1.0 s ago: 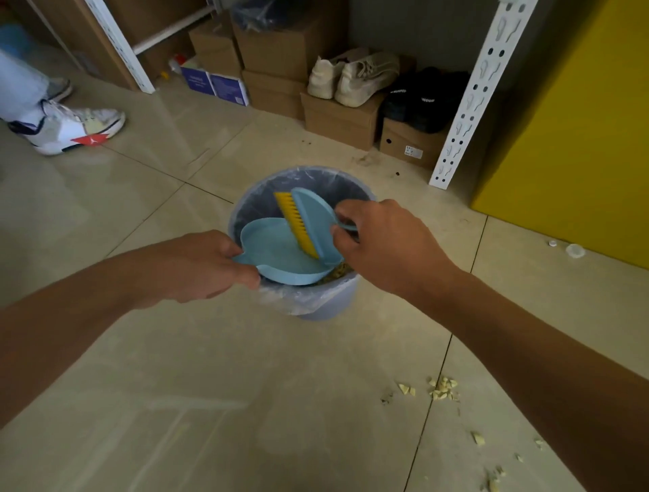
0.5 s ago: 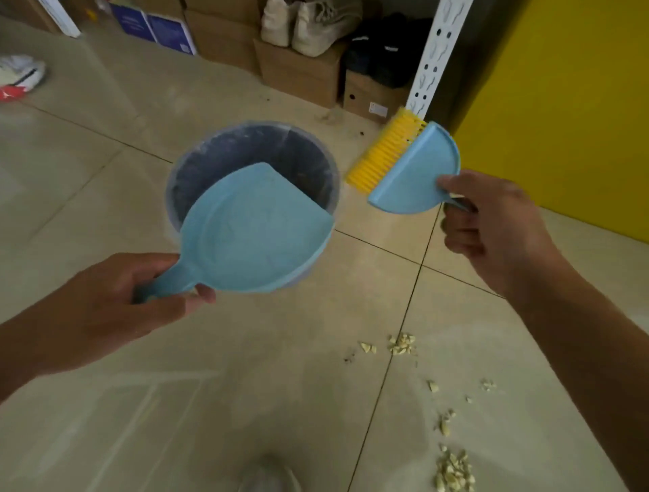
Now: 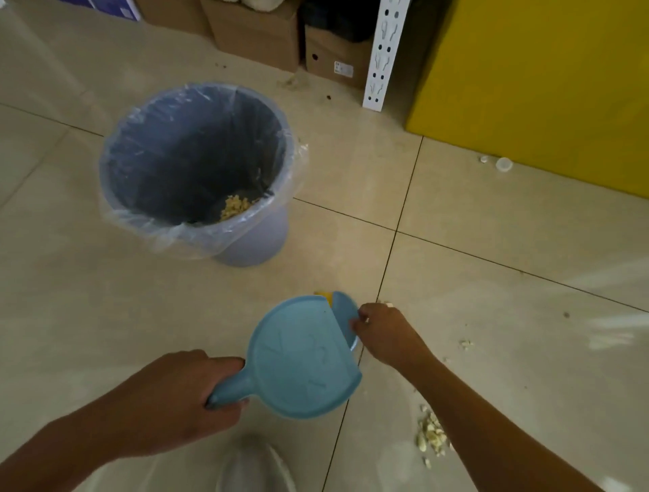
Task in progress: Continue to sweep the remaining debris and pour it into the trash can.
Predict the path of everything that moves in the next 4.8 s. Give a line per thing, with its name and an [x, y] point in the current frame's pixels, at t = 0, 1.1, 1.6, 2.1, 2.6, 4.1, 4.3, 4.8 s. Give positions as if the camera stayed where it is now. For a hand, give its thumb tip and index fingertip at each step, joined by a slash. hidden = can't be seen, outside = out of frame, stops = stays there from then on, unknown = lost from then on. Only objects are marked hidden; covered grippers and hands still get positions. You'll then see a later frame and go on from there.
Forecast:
light blue dustpan: [299, 358] [306, 364] [327, 377] [324, 393] [289, 372] [373, 435] [371, 441] [387, 452]
blue hand brush with yellow bristles: [344, 315] [409, 352] [476, 301] [434, 394] [410, 404] [459, 447] [470, 438] [455, 470]
pile of pale yellow crumbs: [432, 428] [432, 428] [432, 428] [427, 425] [427, 458] [427, 458] [440, 455] [431, 454]
left hand: [245, 402]/[223, 392] [259, 401]/[257, 362] [281, 408]/[266, 394] [278, 424]/[267, 409] [235, 414]/[224, 405] [327, 436]/[320, 420] [327, 442]/[317, 430] [344, 452]/[331, 439]
right hand: [356, 319]/[364, 332] [431, 357]/[428, 369] [502, 324]/[499, 315] [490, 475]/[472, 436] [429, 439]/[408, 394] outside outside/[503, 483] [461, 488]/[462, 481]

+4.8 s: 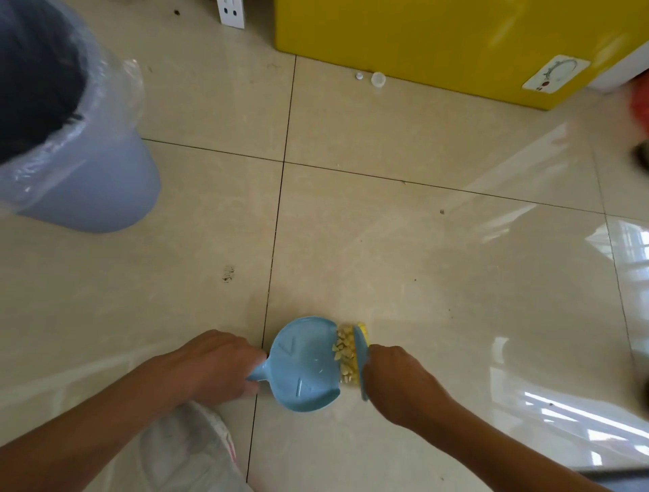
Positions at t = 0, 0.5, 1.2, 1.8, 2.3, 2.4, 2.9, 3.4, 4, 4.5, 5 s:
light blue dustpan: [302, 364] [288, 352] [271, 365] [266, 369] [259, 364] [255, 363] [253, 360] [245, 360] [199, 291] outside outside
blue hand brush with yellow bristles: [361, 358] [369, 308] [369, 376] [322, 368] [301, 370] [324, 359] [297, 354] [277, 350] [313, 203] outside outside
pile of pale yellow crumbs: [346, 354] [295, 345] [276, 359] [264, 362] [256, 360] [252, 358] [252, 354] [244, 354] [194, 288] outside outside
left hand: [261, 377]/[248, 371] [252, 371]/[224, 365] [228, 382]/[212, 379] [217, 376]/[206, 366] [210, 378]/[199, 368] [206, 375]/[193, 367] [208, 368]/[193, 360] [196, 360]/[199, 346] [97, 370]/[67, 364] outside outside
right hand: [366, 370]/[368, 365] [388, 319]/[388, 323] [380, 375]/[384, 380] [340, 379]/[341, 380] [317, 369]/[320, 376] [340, 360]/[342, 368] [316, 349]/[320, 360] [292, 350]/[297, 358] [362, 191]/[351, 208] outside outside/[11, 43]

